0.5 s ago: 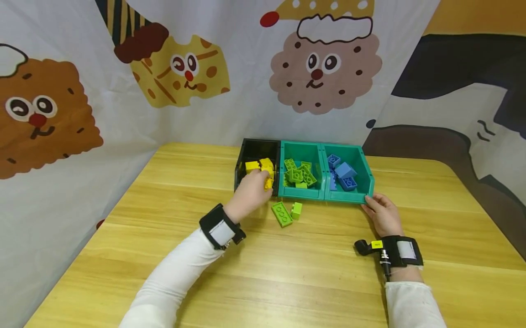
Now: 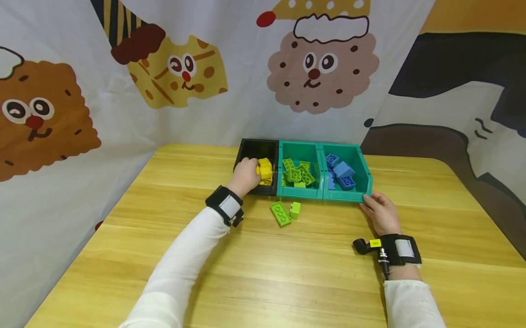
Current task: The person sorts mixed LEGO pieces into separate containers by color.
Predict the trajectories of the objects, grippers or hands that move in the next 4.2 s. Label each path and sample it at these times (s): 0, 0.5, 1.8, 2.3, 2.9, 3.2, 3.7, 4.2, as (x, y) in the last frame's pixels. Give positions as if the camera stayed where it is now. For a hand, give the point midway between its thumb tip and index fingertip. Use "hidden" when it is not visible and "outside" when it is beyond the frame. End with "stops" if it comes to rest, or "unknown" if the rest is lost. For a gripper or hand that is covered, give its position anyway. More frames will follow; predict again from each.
left hand: (261, 170) (260, 174) (289, 178) (292, 203) (293, 216) (291, 218) (289, 219) (286, 219)

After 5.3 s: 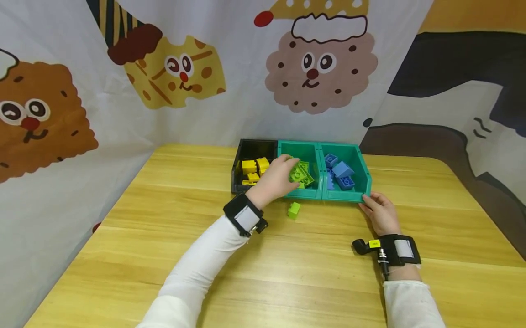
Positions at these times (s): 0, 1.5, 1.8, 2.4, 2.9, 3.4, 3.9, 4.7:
flat green LEGO plate: (297, 173) (308, 177) stops
small green LEGO brick: (293, 210) (293, 210) (293, 210) (293, 210) (297, 214) (300, 216) (303, 219) (305, 202)
left hand: (302, 172) (314, 177) (315, 181) (307, 196) (304, 201) (309, 211) (307, 224) (311, 201)

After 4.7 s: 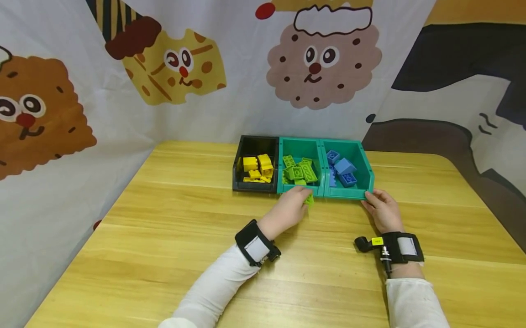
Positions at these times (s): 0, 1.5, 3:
small green LEGO brick: (309, 199) hidden (287, 162)
left hand: (314, 198) (298, 160) (287, 179)

